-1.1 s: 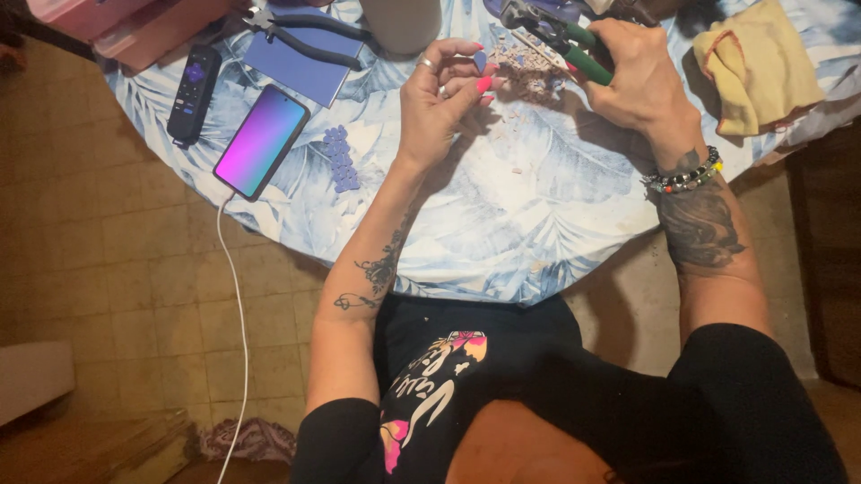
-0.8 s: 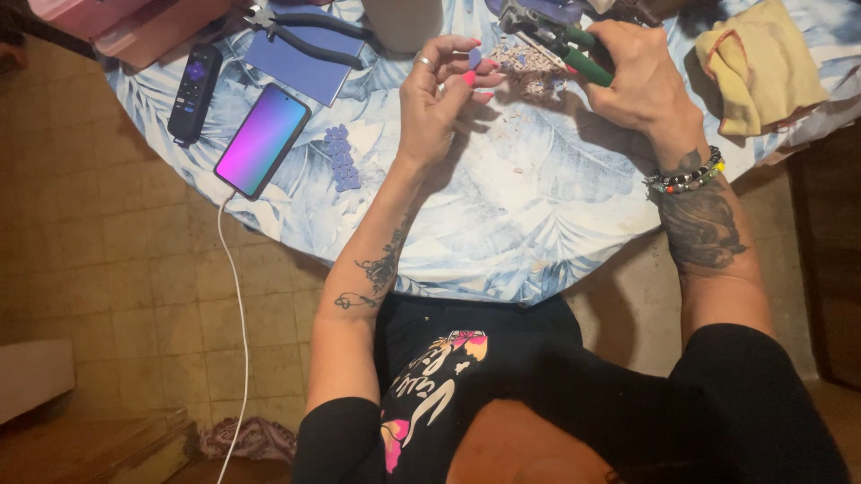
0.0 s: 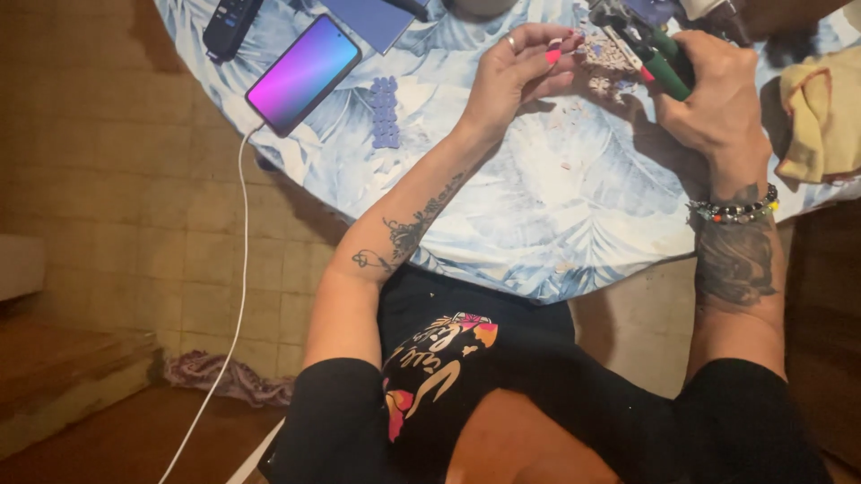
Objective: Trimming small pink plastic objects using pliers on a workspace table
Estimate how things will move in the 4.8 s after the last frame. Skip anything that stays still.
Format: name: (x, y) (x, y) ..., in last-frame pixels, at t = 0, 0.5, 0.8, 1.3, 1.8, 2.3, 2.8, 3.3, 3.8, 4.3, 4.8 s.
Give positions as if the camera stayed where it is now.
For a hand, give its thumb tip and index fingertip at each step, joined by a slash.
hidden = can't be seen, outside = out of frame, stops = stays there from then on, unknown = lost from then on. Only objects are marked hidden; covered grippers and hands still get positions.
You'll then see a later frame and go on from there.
green-handled nipper pliers: (635, 39) (641, 38) (642, 38) (627, 56) (618, 66) (615, 67) (619, 70) (616, 76) stops
left hand: (557, 54)/(566, 35) (559, 68)/(562, 34) (547, 60)/(563, 29) (549, 32)/(553, 20) (558, 36)/(564, 25) (565, 37)/(569, 34) (535, 17)/(548, 38) (568, 42)/(551, 71) (569, 45)/(554, 73) stops
right hand: (657, 80)/(666, 52) (653, 77)/(666, 50) (653, 77)/(667, 50) (649, 91)/(660, 81) (635, 99)/(649, 83) (639, 99)/(645, 80) (648, 103)/(654, 91) (644, 107)/(644, 77) (650, 110)/(646, 83) (651, 109)/(647, 90) (651, 110)/(647, 92)

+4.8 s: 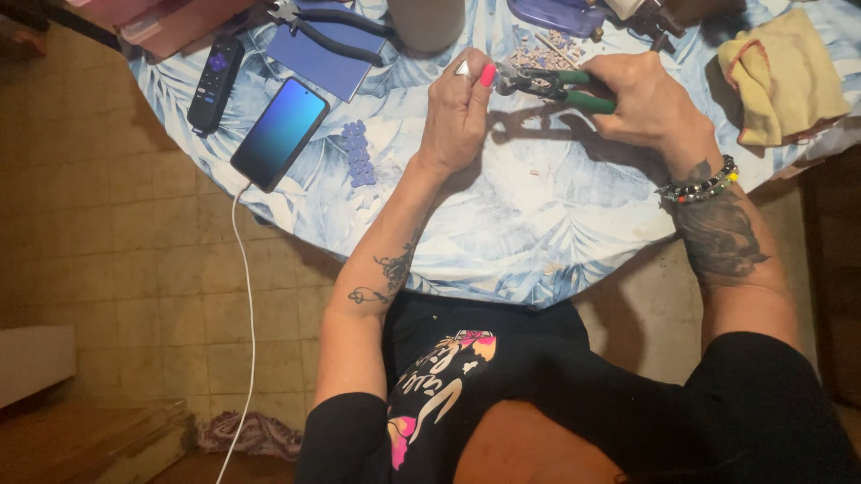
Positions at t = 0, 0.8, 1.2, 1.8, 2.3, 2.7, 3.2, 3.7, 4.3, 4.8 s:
green-handled nipper pliers: (549, 86) (549, 105) (529, 134) (504, 131) (528, 175) stops
small blue tile piece: (495, 81) (451, 127) (425, 155) (320, 162) (301, 165) (299, 164) (318, 122) (307, 111) (339, 100) (344, 100)
large blue square tile: (326, 51) (326, 51) (326, 51) (326, 51) (315, 44) (314, 46) (281, 36) stops
black-handled pliers: (326, 30) (326, 30) (326, 30) (326, 30) (322, 24) (320, 25) (293, 18) stops
left hand: (487, 70)/(484, 98) (489, 87)/(491, 102) (413, 146)/(423, 160) (302, 155)/(329, 165) (281, 160)/(308, 169) (280, 159)/(308, 165) (302, 120)/(323, 131) (277, 112)/(312, 114) (271, 128)/(308, 133) (287, 131)/(320, 136)
right hand: (594, 107)/(587, 91) (581, 139)/(586, 97) (516, 178)/(553, 106) (459, 132)/(449, 81) (358, 101)/(356, 32) (365, 85)/(347, 33) (323, 113)/(301, 101) (318, 110)/(308, 103) (338, 95)/(339, 94) (341, 93)/(344, 95)

